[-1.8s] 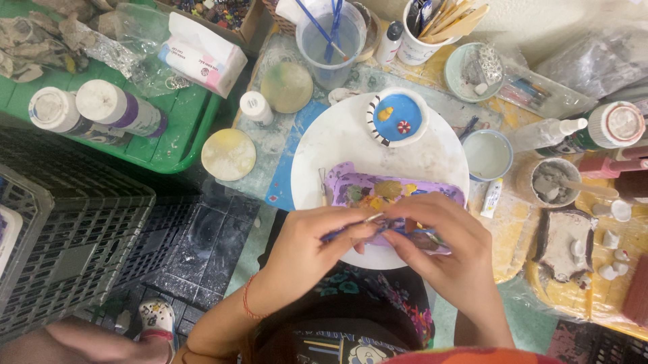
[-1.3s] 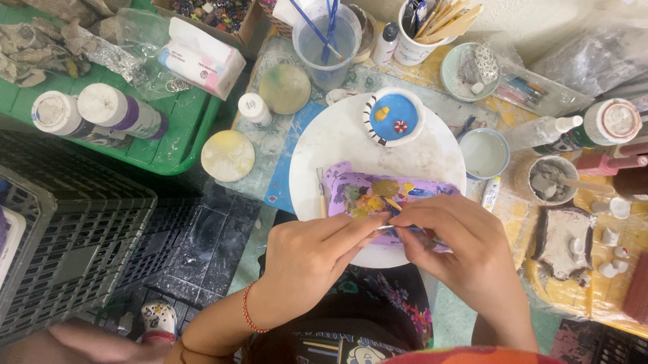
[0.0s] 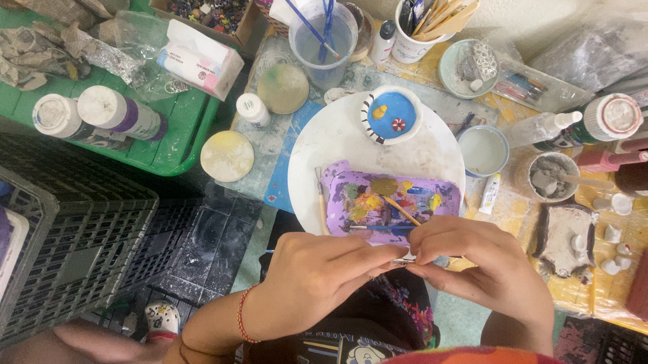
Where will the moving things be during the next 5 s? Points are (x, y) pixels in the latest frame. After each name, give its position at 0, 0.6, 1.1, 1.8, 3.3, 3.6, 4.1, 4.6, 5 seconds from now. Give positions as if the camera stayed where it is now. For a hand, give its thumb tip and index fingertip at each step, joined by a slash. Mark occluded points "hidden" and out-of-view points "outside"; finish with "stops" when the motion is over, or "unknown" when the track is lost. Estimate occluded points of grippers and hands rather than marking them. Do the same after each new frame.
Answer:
thin blue paintbrush with silver ferrule: (401, 261) (399, 257) (401, 250) (390, 237) (386, 239) (360, 215) (356, 205) (366, 228) (379, 238)
left hand: (387, 272)/(396, 251) (386, 258)/(396, 234) (377, 254)/(392, 228) (367, 248)/(390, 219) (374, 249)/(384, 226) (356, 224)/(355, 210) (350, 213)/(349, 199) (360, 237)/(364, 216) (364, 249)/(371, 228)
right hand: (412, 271)/(422, 256) (418, 257)/(421, 247) (416, 244)/(430, 234) (413, 234)/(418, 242) (420, 236)/(426, 230) (378, 207)/(380, 198) (367, 200)/(369, 190) (386, 202)/(383, 188) (397, 238)/(404, 229)

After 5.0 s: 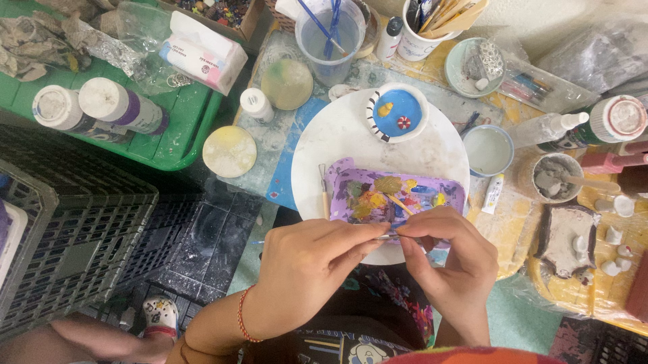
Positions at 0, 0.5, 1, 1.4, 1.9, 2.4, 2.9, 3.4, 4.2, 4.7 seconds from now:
thin blue paintbrush with silver ferrule: (387, 237) (401, 260) (406, 266) (408, 262) (409, 254) (413, 251) (416, 250) (414, 255) (398, 268) (408, 268)
left hand: (371, 248)/(380, 227) (394, 265)/(399, 245) (401, 271)/(404, 251) (396, 265)/(403, 244) (393, 258)/(404, 234) (392, 254)/(406, 231) (394, 254)/(408, 231) (398, 260)/(407, 238) (396, 271)/(392, 253) (400, 279)/(408, 276)
right hand: (404, 237)/(412, 229) (421, 263)/(427, 255) (426, 271)/(430, 267) (425, 266)/(430, 264) (427, 253)/(435, 252) (434, 249)/(440, 249) (439, 249)/(441, 250) (440, 251)/(439, 251) (500, 228)/(476, 234) (437, 271)/(444, 263)

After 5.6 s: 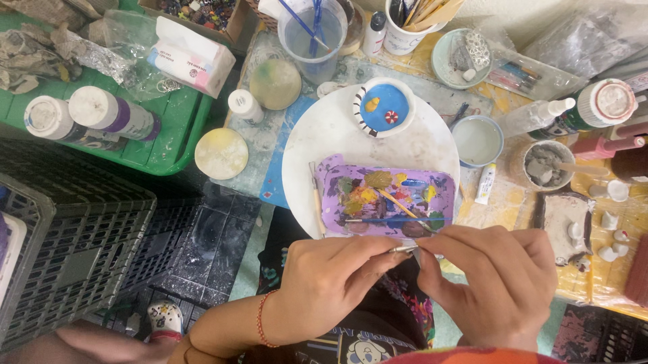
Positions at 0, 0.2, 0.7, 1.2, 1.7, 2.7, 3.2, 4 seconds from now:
thin blue paintbrush with silver ferrule: (399, 249) (398, 242) (395, 242) (392, 245) (394, 268) (398, 252) (399, 251) (394, 254)
left hand: (399, 261)/(390, 241) (395, 253)/(387, 236) (392, 251)/(382, 237) (390, 254)/(380, 240) (385, 276)/(386, 271) (396, 266)/(380, 249) (398, 264)/(381, 250) (391, 265)/(378, 248)
right hand: (423, 241)/(434, 240) (422, 234)/(430, 229) (416, 225)/(432, 223) (414, 226)/(429, 221) (420, 261)/(427, 247) (412, 236)/(428, 235) (413, 235)/(429, 231) (404, 254)/(425, 238)

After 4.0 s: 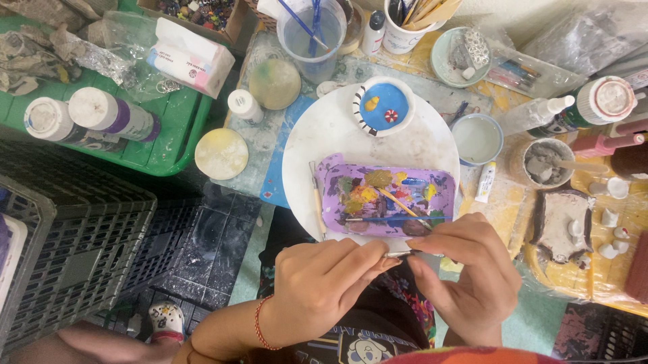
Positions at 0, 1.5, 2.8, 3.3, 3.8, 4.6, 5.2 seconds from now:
thin blue paintbrush with silver ferrule: (395, 254) (393, 252) (389, 237) (398, 254) (394, 264) (412, 273) (412, 250)
left hand: (392, 264)/(379, 248) (388, 263)/(375, 248) (382, 249)/(374, 237) (386, 265)/(375, 253) (383, 269)/(381, 263) (394, 280)/(394, 305) (396, 255)/(399, 289)
right hand: (405, 253)/(426, 237) (424, 239)/(418, 233) (411, 220)/(421, 219) (416, 239)/(430, 230) (428, 278)/(435, 249) (425, 269)/(438, 254) (425, 233)/(430, 236)

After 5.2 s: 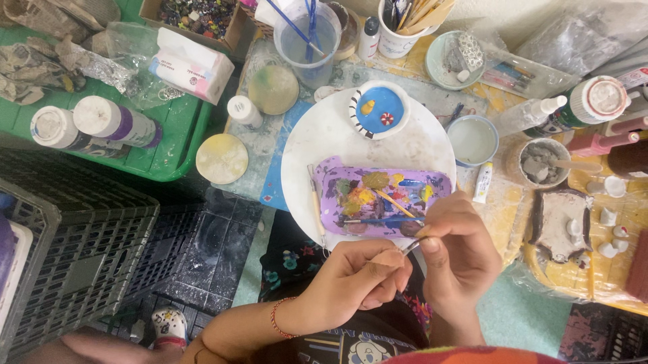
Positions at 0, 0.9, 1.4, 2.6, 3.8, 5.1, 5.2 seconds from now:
thin blue paintbrush with silver ferrule: (409, 249) (327, 212) (326, 207) (365, 245) (387, 263) (381, 265) (382, 267)
left hand: (393, 254)/(397, 288) (322, 218)/(330, 246) (318, 211)/(326, 240) (355, 244)/(357, 284) (381, 270)/(380, 309) (384, 271)/(382, 297) (385, 272)/(384, 296)
right hand: (421, 232)/(427, 236) (372, 192)/(378, 187) (356, 186)/(357, 179) (380, 240)/(381, 228) (410, 262)/(404, 252) (417, 247)/(406, 260) (416, 247)/(405, 260)

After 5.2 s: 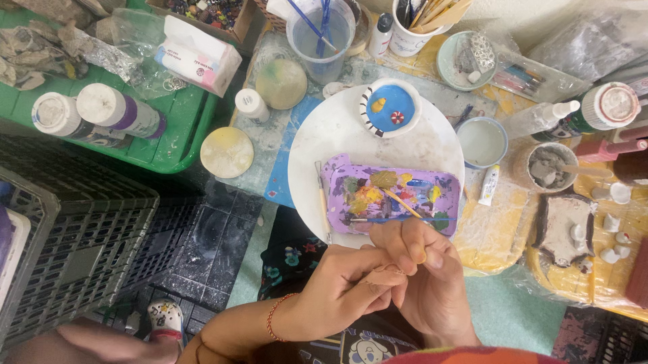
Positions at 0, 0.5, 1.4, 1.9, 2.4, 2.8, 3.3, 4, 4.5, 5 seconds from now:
thin blue paintbrush with silver ferrule: (395, 269) (409, 277) (409, 265) (410, 255) (407, 257) (405, 259) (403, 262) (404, 245) (397, 232) (389, 245)
left hand: (398, 274)/(396, 298) (399, 286)/(397, 295) (407, 277)/(396, 267) (404, 271)/(394, 262) (399, 273)/(391, 266) (394, 274)/(388, 265) (392, 273)/(389, 264) (395, 258)/(390, 250) (392, 245)/(384, 235) (382, 254)/(376, 247)
right hand: (432, 251)/(419, 262) (448, 287)/(426, 262) (424, 252)/(445, 242) (422, 241)/(443, 234) (425, 238)/(443, 237) (420, 239)/(438, 236) (433, 257)/(433, 240) (430, 223)/(436, 226) (420, 210)/(433, 217) (440, 193)/(459, 196)

